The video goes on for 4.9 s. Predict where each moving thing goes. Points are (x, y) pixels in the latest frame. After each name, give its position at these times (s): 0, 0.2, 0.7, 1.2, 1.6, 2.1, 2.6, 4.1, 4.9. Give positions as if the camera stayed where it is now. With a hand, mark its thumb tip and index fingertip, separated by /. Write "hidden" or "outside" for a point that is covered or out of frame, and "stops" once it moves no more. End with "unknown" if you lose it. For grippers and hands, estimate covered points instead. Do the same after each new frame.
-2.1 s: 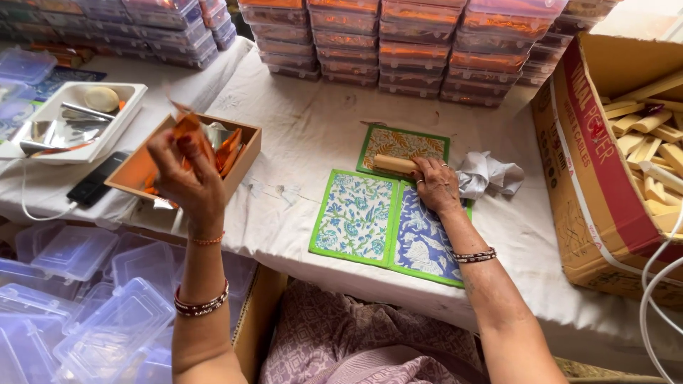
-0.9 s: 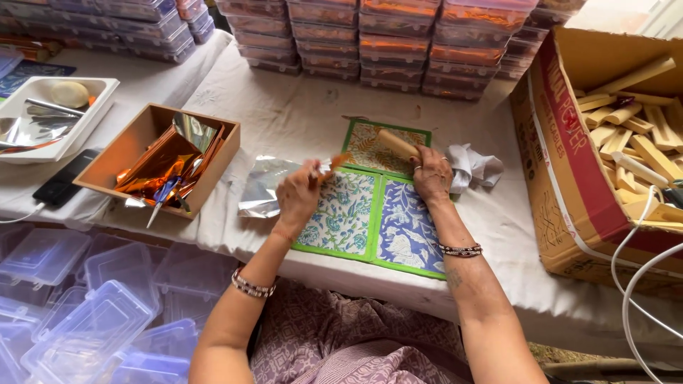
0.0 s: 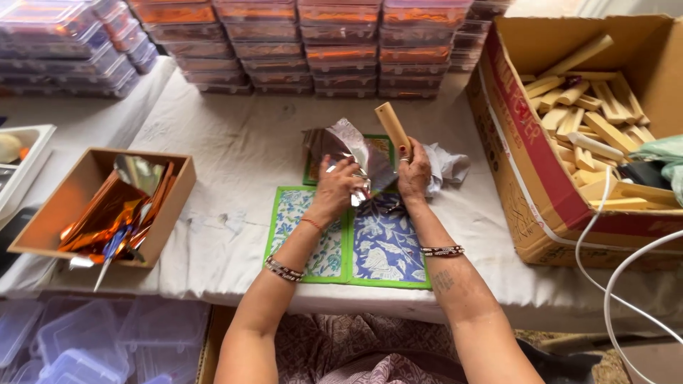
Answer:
copper and silver foil sheet: (347, 158) (345, 154) (346, 159) (346, 169) (349, 164) (348, 166) (345, 170) (355, 169) (350, 161)
pale wooden stick: (394, 129) (397, 128) (399, 130) (397, 132) (397, 132) (382, 135) (354, 157) (377, 144) (352, 178)
left hand: (357, 187)/(365, 191) (348, 190)/(354, 185) (331, 170)/(354, 188) (346, 183)/(333, 175) (352, 197)/(345, 175) (329, 163)/(324, 145) (334, 156)/(329, 144) (345, 188)/(343, 169) (335, 154)/(331, 142)
right hand: (403, 147)/(409, 136) (405, 146)/(411, 138) (408, 147)/(413, 139) (405, 147)/(410, 141) (405, 147)/(410, 141) (396, 151)/(402, 140) (368, 171)/(370, 157) (390, 157)/(396, 145) (359, 183)/(358, 170)

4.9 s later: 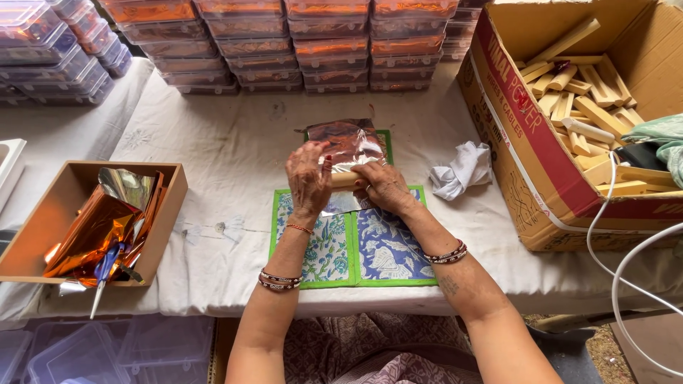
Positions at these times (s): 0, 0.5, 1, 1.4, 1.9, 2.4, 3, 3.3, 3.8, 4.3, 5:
pale wooden stick: (347, 178) (363, 147) (347, 178) (364, 150) (353, 179) stops
left hand: (328, 155)/(323, 142) (340, 186)/(335, 168) (325, 160)/(322, 154) (345, 187)/(346, 178) (337, 182)/(339, 175) (352, 196)/(351, 184) (348, 196)/(348, 186) (346, 200)/(348, 193) (346, 203)/(350, 194) stops
right hand: (355, 182)/(352, 169) (379, 159)/(381, 147) (363, 177)/(357, 167) (380, 159)/(380, 149) (369, 177)/(361, 168) (372, 183)/(362, 169) (373, 178)/(361, 169) (370, 178)/(361, 168) stops

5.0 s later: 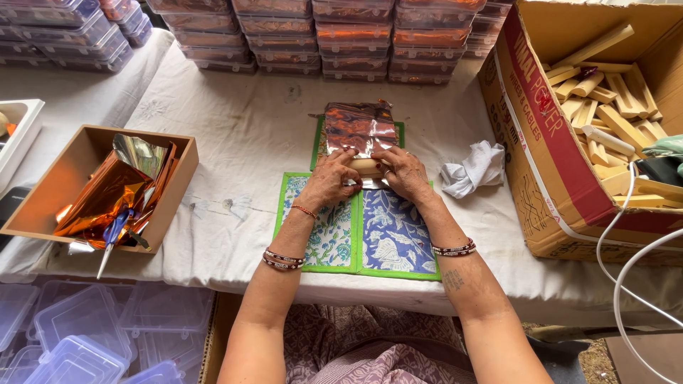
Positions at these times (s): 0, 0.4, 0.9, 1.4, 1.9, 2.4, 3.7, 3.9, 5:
copper and silver foil sheet: (361, 139) (360, 136) (363, 140) (363, 142) (363, 143) (366, 143) (365, 147) (364, 146) (365, 152)
left hand: (359, 191)/(359, 184) (356, 169)/(356, 162) (353, 166)/(349, 155) (347, 159)/(347, 159) (358, 172)/(356, 162) (351, 173)/(357, 156) (351, 161)/(349, 157) (352, 167)/(349, 157) (347, 167)/(346, 149)
right hand: (379, 166)/(373, 156) (378, 165)/(374, 156) (379, 171)/(375, 156) (381, 159)/(381, 156) (383, 159)/(383, 156) (418, 149)/(414, 144) (385, 155)/(385, 157) (383, 156)/(382, 150) (382, 165)/(380, 153)

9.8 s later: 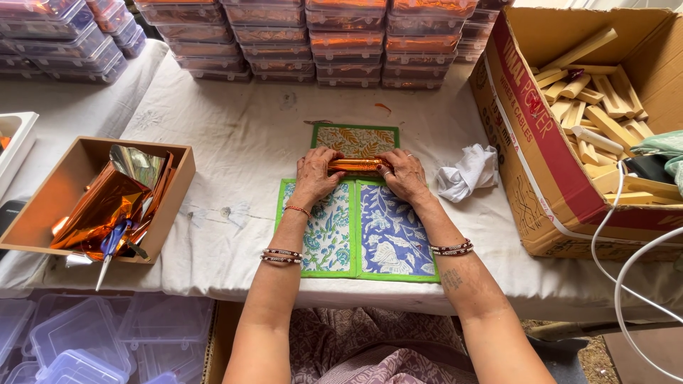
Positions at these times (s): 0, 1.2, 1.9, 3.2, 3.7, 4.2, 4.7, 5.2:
copper and silver foil sheet: (357, 165) (357, 164) (361, 158) (357, 154) (340, 159) (339, 159) (350, 151) (413, 120)
left hand: (342, 174)/(342, 157) (338, 172)/(340, 154) (347, 172)/(343, 150) (331, 148)/(328, 141) (361, 171)/(363, 150) (337, 153)/(334, 150) (292, 139)/(289, 139) (334, 151)/(333, 143)
right hand: (379, 167)/(377, 156) (379, 167)/(378, 154) (383, 161)/(384, 147) (377, 164)/(380, 146) (366, 169)/(364, 153) (361, 169)/(359, 154) (371, 163)/(371, 149) (419, 139)/(431, 133)

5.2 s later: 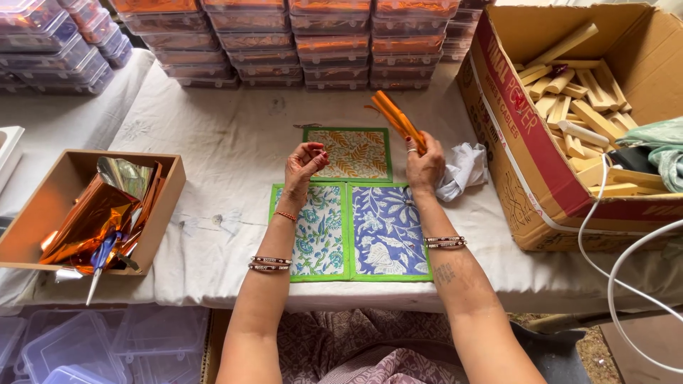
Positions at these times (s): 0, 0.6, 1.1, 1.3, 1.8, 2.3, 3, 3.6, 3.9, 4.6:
copper and silver foil sheet: (400, 121) (421, 134) (419, 133) (418, 134) (422, 131) (441, 112) (442, 102) (442, 108) stops
left hand: (323, 154)/(321, 146) (327, 155)/(327, 149) (336, 168)/(331, 162) (334, 170)/(330, 164) (333, 169)/(330, 163) (332, 168)/(331, 164) (335, 170)/(333, 165) (334, 171)/(333, 163) (333, 172)/(332, 166) (338, 199)/(330, 185)
right hand: (406, 139)/(418, 133) (423, 153)/(436, 150) (420, 155)/(433, 148) (420, 153)/(435, 145) (422, 148)/(434, 142) (440, 128)/(455, 126) (443, 123)/(460, 115) (430, 131)/(467, 121) (414, 138)/(445, 127) (376, 165)/(384, 159)

